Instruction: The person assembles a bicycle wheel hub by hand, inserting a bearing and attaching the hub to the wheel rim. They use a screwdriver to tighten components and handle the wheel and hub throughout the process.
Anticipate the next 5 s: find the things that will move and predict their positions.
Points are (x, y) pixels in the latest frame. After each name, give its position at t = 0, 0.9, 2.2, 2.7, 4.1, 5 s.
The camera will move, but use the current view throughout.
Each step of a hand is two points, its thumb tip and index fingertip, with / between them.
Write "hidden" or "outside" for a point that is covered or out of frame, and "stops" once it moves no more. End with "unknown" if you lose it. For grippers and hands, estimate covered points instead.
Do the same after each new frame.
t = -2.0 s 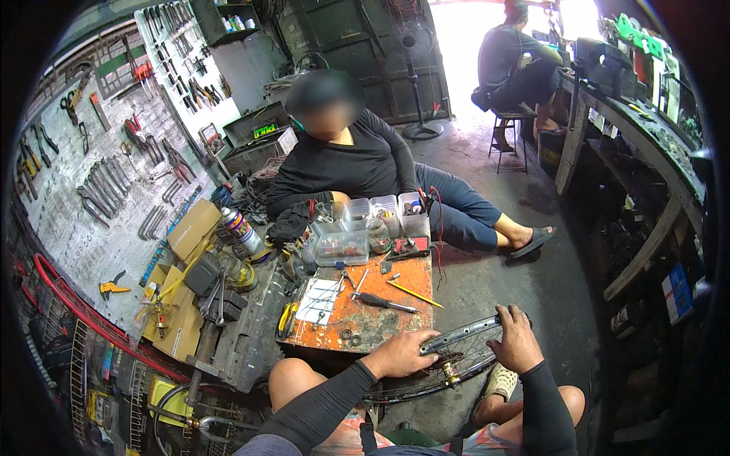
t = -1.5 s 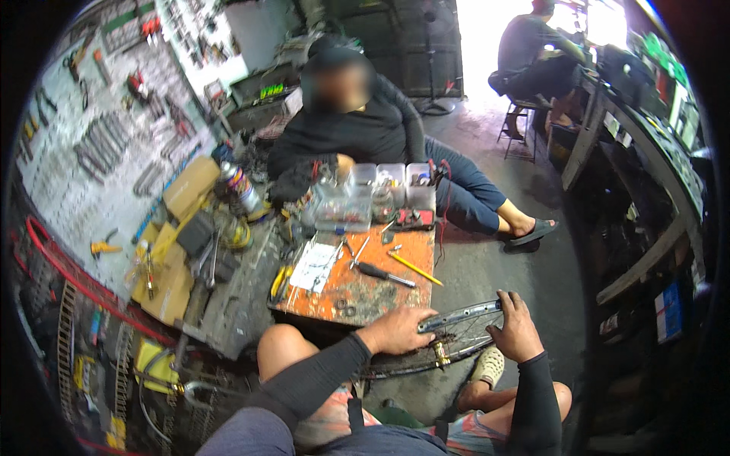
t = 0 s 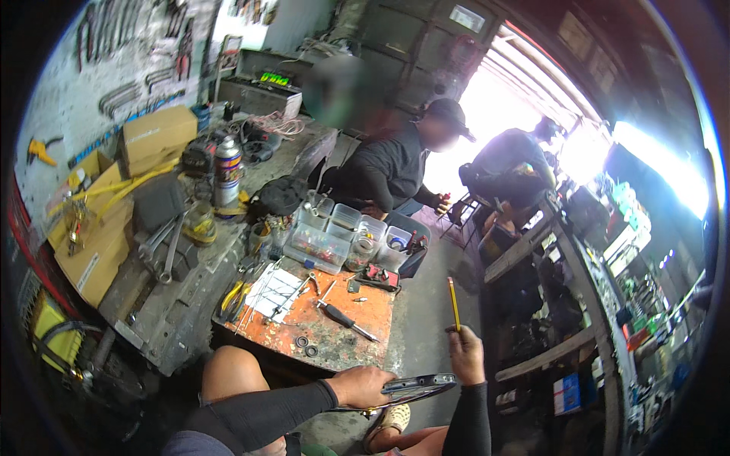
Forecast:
yellow pencil: (455, 308) (416, 335) (414, 338) (421, 340) stops
right hand: (452, 334)/(450, 332) (418, 357)/(415, 359) (419, 359)/(419, 362) (420, 362)/(419, 364) (426, 366)/(424, 367) (424, 367)/(421, 368)

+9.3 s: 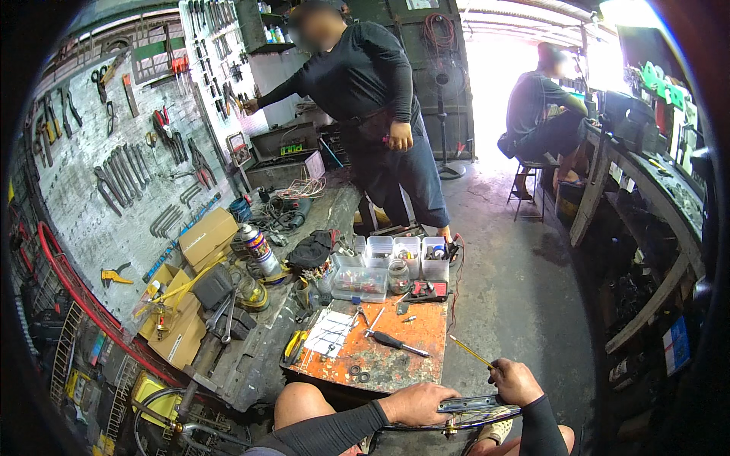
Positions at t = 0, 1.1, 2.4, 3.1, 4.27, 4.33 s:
spoked bicycle wheel: (449, 416) (449, 415) (476, 429) (442, 413) (450, 420) (451, 422)
yellow pencil: (473, 352) (460, 333) (392, 316) stops
left hand: (451, 416)/(456, 399) (461, 408)/(460, 392) (471, 435)/(477, 415) (428, 408)/(439, 394) (394, 402)/(405, 389) (399, 405)/(411, 388)
right hand: (492, 372)/(493, 373) (479, 346)/(482, 342) (453, 176)/(490, 126) (460, 132)/(467, 128) (462, 437)/(465, 434) (458, 436)/(461, 434)

